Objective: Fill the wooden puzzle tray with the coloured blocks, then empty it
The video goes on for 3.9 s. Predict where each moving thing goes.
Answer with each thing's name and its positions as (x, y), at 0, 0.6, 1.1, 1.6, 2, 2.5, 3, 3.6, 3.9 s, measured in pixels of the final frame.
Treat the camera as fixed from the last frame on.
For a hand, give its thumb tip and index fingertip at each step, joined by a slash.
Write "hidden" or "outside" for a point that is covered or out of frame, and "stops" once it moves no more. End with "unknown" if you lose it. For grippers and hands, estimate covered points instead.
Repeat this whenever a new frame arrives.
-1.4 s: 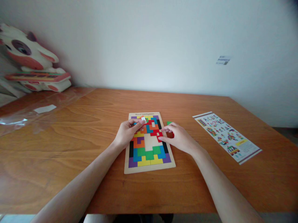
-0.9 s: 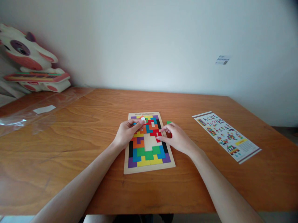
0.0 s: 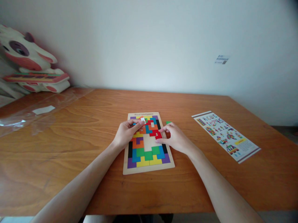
small white block: (142, 120) (143, 120) (143, 120) (143, 121) (144, 120) (144, 121) (145, 122) (145, 122) (149, 128)
black bar block: (165, 149) (165, 149) (165, 149) (165, 149) (165, 149) (164, 145) (166, 144) (176, 122) (177, 123)
left hand: (143, 122)/(142, 124) (144, 123)/(143, 124) (143, 123)/(143, 125) (145, 123)/(143, 125) (145, 123)/(143, 125) (145, 123)/(143, 125) (145, 124)/(144, 126) (147, 125)/(144, 126) (149, 132)/(147, 131)
right hand: (157, 141)/(160, 133) (158, 137)/(159, 131) (158, 136)/(161, 130) (162, 134)/(162, 133) (169, 126)/(168, 126) (162, 150)/(162, 139) (163, 142)/(167, 138) (179, 118)/(180, 118) (179, 122)/(179, 124)

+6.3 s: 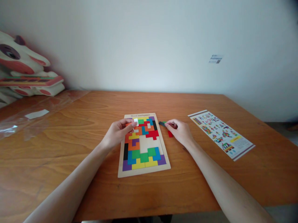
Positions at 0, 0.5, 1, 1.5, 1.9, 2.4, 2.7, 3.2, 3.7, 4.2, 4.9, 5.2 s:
small white block: (136, 121) (142, 125) (141, 124) hidden hidden hidden (148, 136) (142, 128) (144, 133) (148, 138) hidden hidden
orange L-shaped block: (132, 127) (142, 134) (149, 124) (154, 142) stops
left hand: (138, 124)/(136, 125) (143, 128)/(141, 128) (142, 126)/(142, 128) (149, 147)/(154, 145) (149, 148)/(153, 146) (149, 146)/(153, 146) (146, 138)/(148, 137) (142, 131)/(142, 125) (144, 136)/(146, 131) (147, 141)/(150, 137) (151, 154)/(156, 152) (151, 154)/(156, 152)
right hand: (166, 124)/(166, 126) (151, 136)/(151, 136) (156, 127)/(155, 128) (157, 139)/(155, 138) (158, 142)/(159, 140) (165, 129)/(164, 131) (177, 122)/(176, 123) (174, 126)/(174, 124) (161, 144)/(163, 141) (163, 137)/(165, 135) (157, 161)/(158, 147) (157, 160)/(158, 149)

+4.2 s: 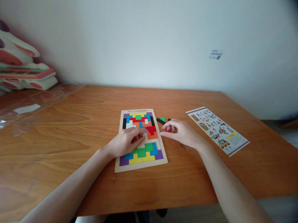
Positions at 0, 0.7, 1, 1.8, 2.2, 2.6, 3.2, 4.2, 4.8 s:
small white block: (145, 134) hidden hidden hidden hidden (141, 127) (141, 128) (141, 128) (141, 131)
blue L-shaped block: (155, 151) (154, 149) (153, 149) (150, 130) (143, 124) (147, 129) (147, 129) (147, 130) (152, 132)
green square block: (149, 147) (149, 147) (149, 147) (149, 147) (149, 147) (151, 147) (152, 148) (153, 152) (153, 152)
left hand: (143, 138)/(147, 134) (148, 150)/(152, 148) (148, 150)/(152, 148) (148, 138)/(150, 133) (143, 129)/(142, 125) (146, 133)/(141, 132) (147, 133)/(141, 134) (147, 134)/(141, 134) (147, 135)/(143, 136)
right hand: (160, 133)/(163, 131) (153, 157)/(155, 143) (153, 156)/(155, 145) (148, 136)/(153, 132) (149, 152)/(151, 144) (150, 153)/(151, 145) (151, 148)/(153, 146) (162, 125)/(161, 126) (156, 129)/(154, 130)

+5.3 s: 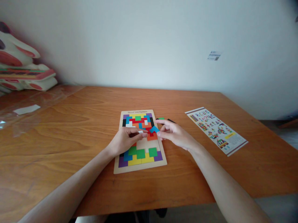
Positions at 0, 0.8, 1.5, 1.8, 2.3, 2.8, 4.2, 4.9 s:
small white block: (141, 132) (143, 135) (143, 137) (144, 137) (146, 146) (141, 138) (142, 137) (138, 130)
blue L-shaped block: (154, 129) (158, 142) stops
red zigzag block: (168, 128) (168, 128) (168, 128) (168, 128) (168, 128) (168, 128) (172, 131) (147, 135)
left hand: (146, 135)/(146, 137) (148, 138)/(148, 139) (148, 140)/(148, 140) (148, 140)/(148, 141) (150, 150)/(153, 150) (144, 141)/(145, 143) (147, 140)/(148, 141) (143, 132)/(138, 138)
right hand: (157, 134)/(153, 125) (155, 141)/(158, 139) (154, 147)/(157, 143) (155, 140)/(158, 141) (170, 119)/(170, 121) (171, 121)/(172, 122) (168, 136)/(172, 132) (150, 138)/(148, 135)

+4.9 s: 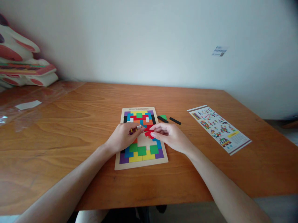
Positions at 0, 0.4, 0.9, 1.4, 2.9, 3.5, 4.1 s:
small white block: (139, 127) (142, 131) (142, 132) (142, 131) (148, 147) stops
red zigzag block: (149, 132) (149, 139) (150, 140) (152, 140) (151, 142) stops
left hand: (144, 129)/(140, 135) (147, 132)/(143, 138) (147, 135)/(147, 138) (147, 134)/(145, 123) (138, 128)/(140, 129) stops
right hand: (151, 135)/(149, 132) (150, 141)/(148, 136) (150, 143)/(148, 138) (146, 141)/(151, 137) (146, 147)/(149, 143) (163, 121)/(163, 121) (170, 121)/(170, 119)

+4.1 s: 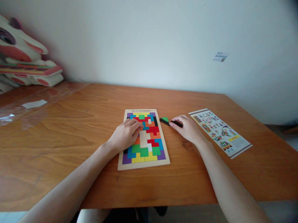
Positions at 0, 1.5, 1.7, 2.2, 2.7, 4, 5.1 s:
green square block: (165, 120) (169, 122) (171, 121) (145, 135) (146, 136) (147, 135) (146, 129)
left hand: (139, 128)/(142, 129) (138, 129)/(141, 131) (138, 129)/(141, 130) (138, 129)/(142, 130) (142, 134)/(145, 133) (144, 137)/(147, 134) (145, 131)/(146, 128)
right hand: (171, 123)/(171, 121) (169, 124)/(169, 118) (168, 121)/(169, 120) (145, 134)/(143, 134) (150, 133)/(147, 132) (155, 126)/(149, 126) (152, 130)/(151, 130)

